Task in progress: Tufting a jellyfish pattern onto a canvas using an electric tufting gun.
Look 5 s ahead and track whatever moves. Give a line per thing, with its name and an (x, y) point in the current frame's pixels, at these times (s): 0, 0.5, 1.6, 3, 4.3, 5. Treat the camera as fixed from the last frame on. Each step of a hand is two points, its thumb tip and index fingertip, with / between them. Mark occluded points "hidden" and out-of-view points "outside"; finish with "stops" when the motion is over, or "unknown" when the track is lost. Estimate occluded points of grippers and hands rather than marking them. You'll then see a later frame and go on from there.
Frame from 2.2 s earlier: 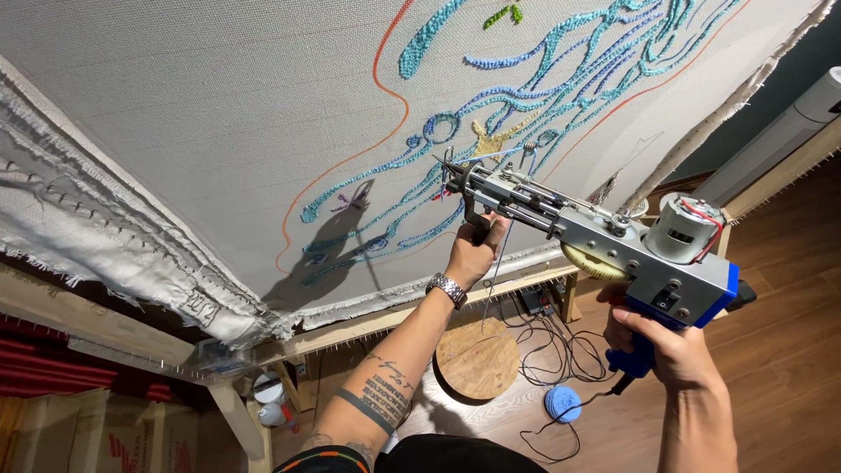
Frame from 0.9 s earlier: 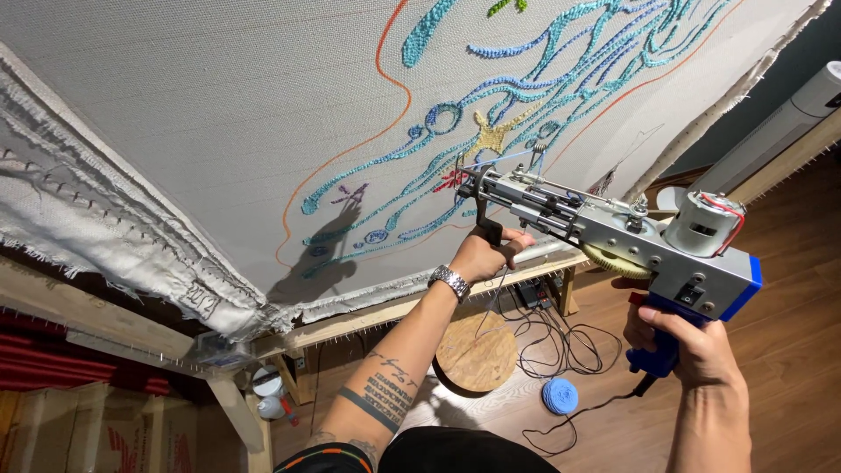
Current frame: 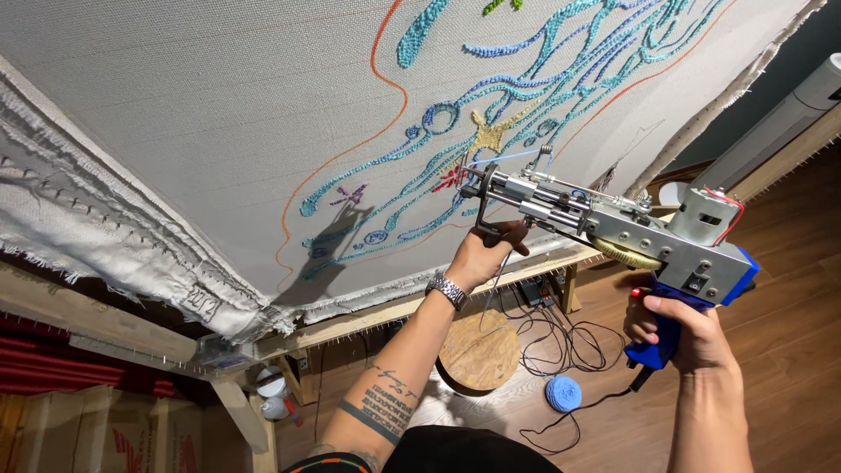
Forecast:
silver and blue electric tufting gun: (635, 238) (636, 237) (639, 240) (604, 214) (536, 183) (551, 182)
left hand: (522, 232)/(528, 231) (523, 237)/(526, 253) (517, 259)/(519, 255) (516, 191)/(515, 202) (479, 158)/(473, 158) (486, 165)/(483, 161)
right hand: (649, 302)/(621, 290) (650, 303)/(639, 303) (660, 308)/(624, 285) (608, 279)/(594, 256) (538, 246)/(538, 240) (548, 250)/(551, 243)

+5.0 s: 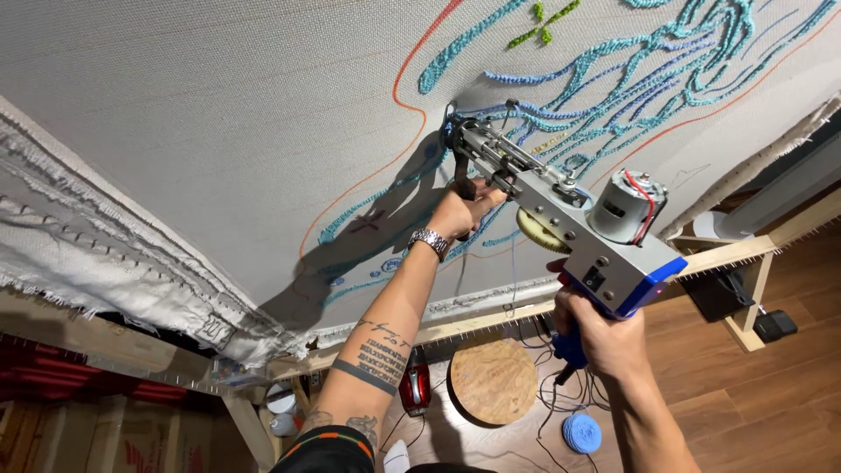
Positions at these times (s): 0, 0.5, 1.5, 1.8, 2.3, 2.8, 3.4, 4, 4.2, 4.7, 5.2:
silver and blue electric tufting gun: (565, 219) (636, 262) (628, 261) (620, 258) (560, 229) (575, 239) (617, 265) (613, 265) (611, 262) (623, 266) (619, 261)
left hand: (499, 195)/(496, 191) (539, 233)/(550, 240) (540, 247)/(536, 247) (536, 242)/(533, 245) (506, 207)/(498, 201) (503, 215)/(498, 207) (533, 238)/(513, 237) (530, 235)/(501, 244) (531, 232)/(511, 235) (537, 239)/(517, 247) (533, 239)/(519, 233)
right hand: (557, 295)/(561, 288) (642, 343)/(623, 313) (634, 341)/(620, 323) (627, 336)/(604, 300) (557, 306)/(558, 299) (565, 313)/(569, 306) (621, 343)/(635, 346) (617, 340)/(610, 328) (613, 335)/(613, 330) (628, 340)/(623, 331) (626, 337)/(636, 338)

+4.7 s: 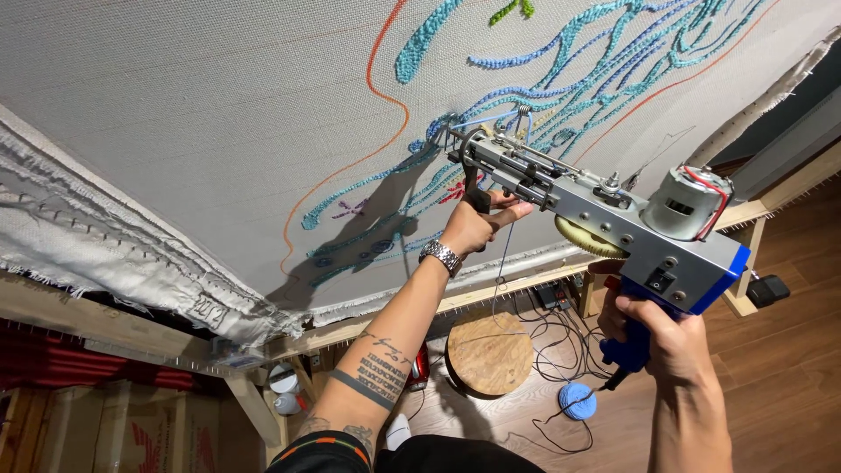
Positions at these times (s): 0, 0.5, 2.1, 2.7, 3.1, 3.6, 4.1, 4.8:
silver and blue electric tufting gun: (615, 229) (612, 224) (535, 189) (575, 203) (633, 229) (629, 229) (614, 223) (552, 195)
left hand: (530, 206)/(510, 216) (526, 206)/(512, 203) (440, 153)/(479, 156) (509, 177)/(503, 173) (541, 203)/(543, 214) (539, 212)/(545, 211) (533, 212)/(536, 213) (503, 174)/(498, 172)
right hand: (621, 300)/(615, 293) (619, 298)/(628, 299) (541, 244)/(541, 237) (576, 269)/(575, 244) (639, 307)/(630, 293) (634, 310)/(629, 293) (618, 303)/(599, 272) (553, 263)/(553, 258)

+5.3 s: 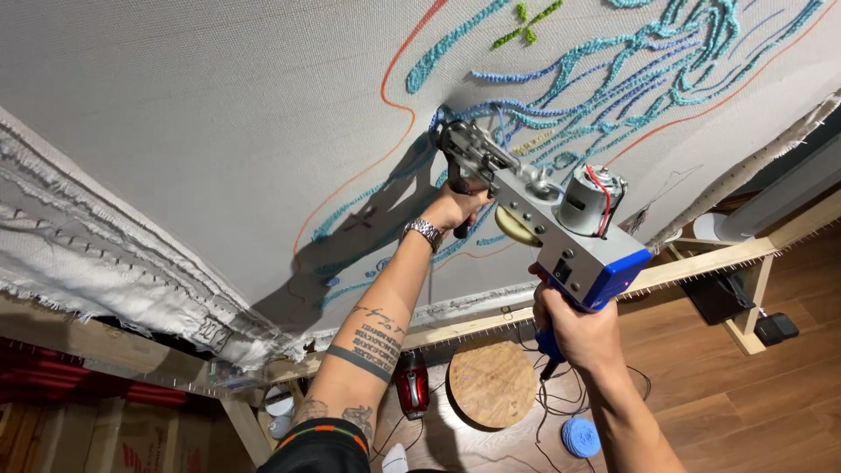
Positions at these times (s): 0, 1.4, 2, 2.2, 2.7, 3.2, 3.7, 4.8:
silver and blue electric tufting gun: (541, 223) (664, 276) (623, 264) (621, 260) (563, 234) (540, 224) (551, 218) (660, 273)
left hand: (488, 198)/(487, 195) (551, 242)/(560, 248) (528, 245)/(538, 245) (527, 244)/(536, 243) (520, 210)/(515, 207) (493, 193)/(486, 202) (497, 189)/(486, 198) (557, 239)/(567, 241)
right hand: (547, 290)/(543, 285) (669, 366)/(662, 348) (629, 351)/(621, 328) (628, 345)/(616, 314) (568, 309)/(570, 300) (550, 294)/(554, 269) (557, 284)/(555, 269) (668, 362)/(652, 341)

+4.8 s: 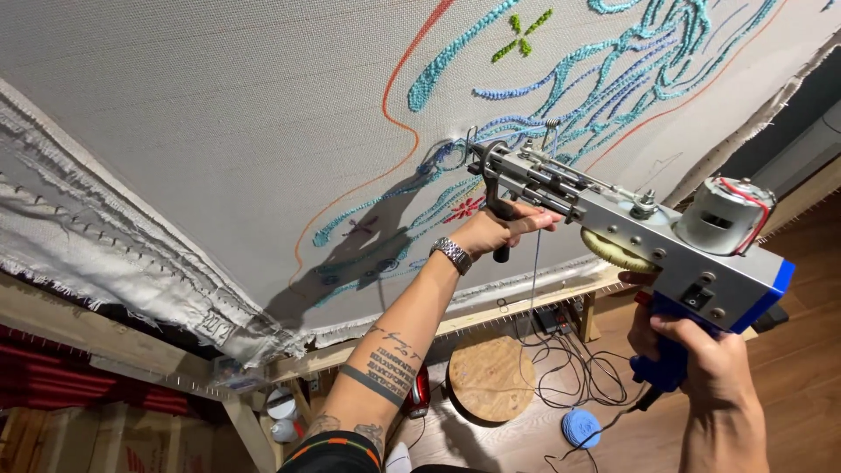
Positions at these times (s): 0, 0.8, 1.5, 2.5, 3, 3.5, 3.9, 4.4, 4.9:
silver and blue electric tufting gun: (644, 242) (643, 254) (641, 255) (644, 261) (647, 269) (634, 258) (621, 241) (612, 236) (614, 240)
left hand: (549, 218)/(558, 221) (544, 237)/(549, 240) (538, 239)/(545, 242) (534, 250)/(547, 251) (530, 267)/(540, 275) (535, 243)/(529, 242) (526, 218)/(527, 215) stops
right hand: (656, 321)/(640, 305) (650, 320)/(638, 309) (649, 321)/(656, 318) (659, 326)/(649, 320) (662, 334)/(661, 338) (650, 327)/(644, 305) (629, 313)/(609, 287) (620, 306)/(602, 281) (624, 310)/(619, 297)

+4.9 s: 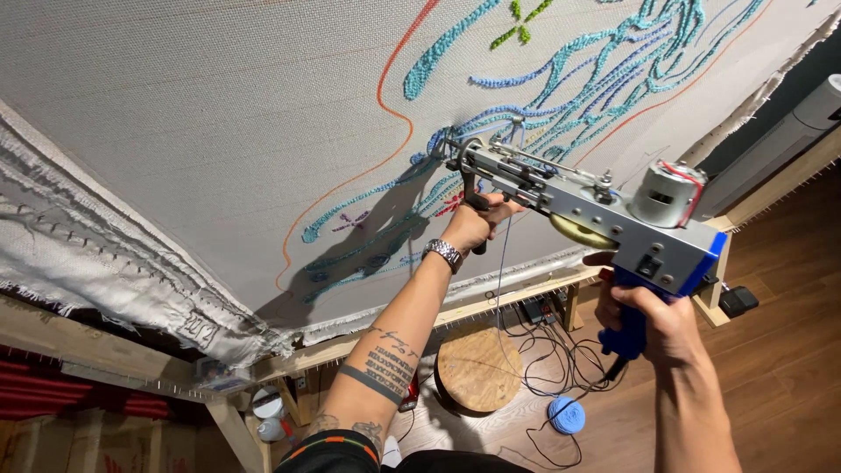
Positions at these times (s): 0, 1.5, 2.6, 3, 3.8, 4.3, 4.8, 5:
silver and blue electric tufting gun: (605, 225) (618, 228) (540, 209) (535, 202) (537, 199) (598, 218) (636, 229) (622, 230)
left hand: (514, 203)/(520, 207) (525, 206)/(517, 204) (487, 182)/(480, 182) (474, 178)/(473, 185) (482, 171)/(480, 177) (513, 194)/(514, 202) (543, 202)/(547, 214) (538, 212)/(540, 219)
right hand: (616, 292)/(610, 280) (631, 293)/(622, 284) (546, 279)/(560, 252) (537, 259)/(538, 256) (549, 261)/(550, 255) (615, 288)/(604, 257) (646, 306)/(632, 288) (634, 307)/(610, 268)

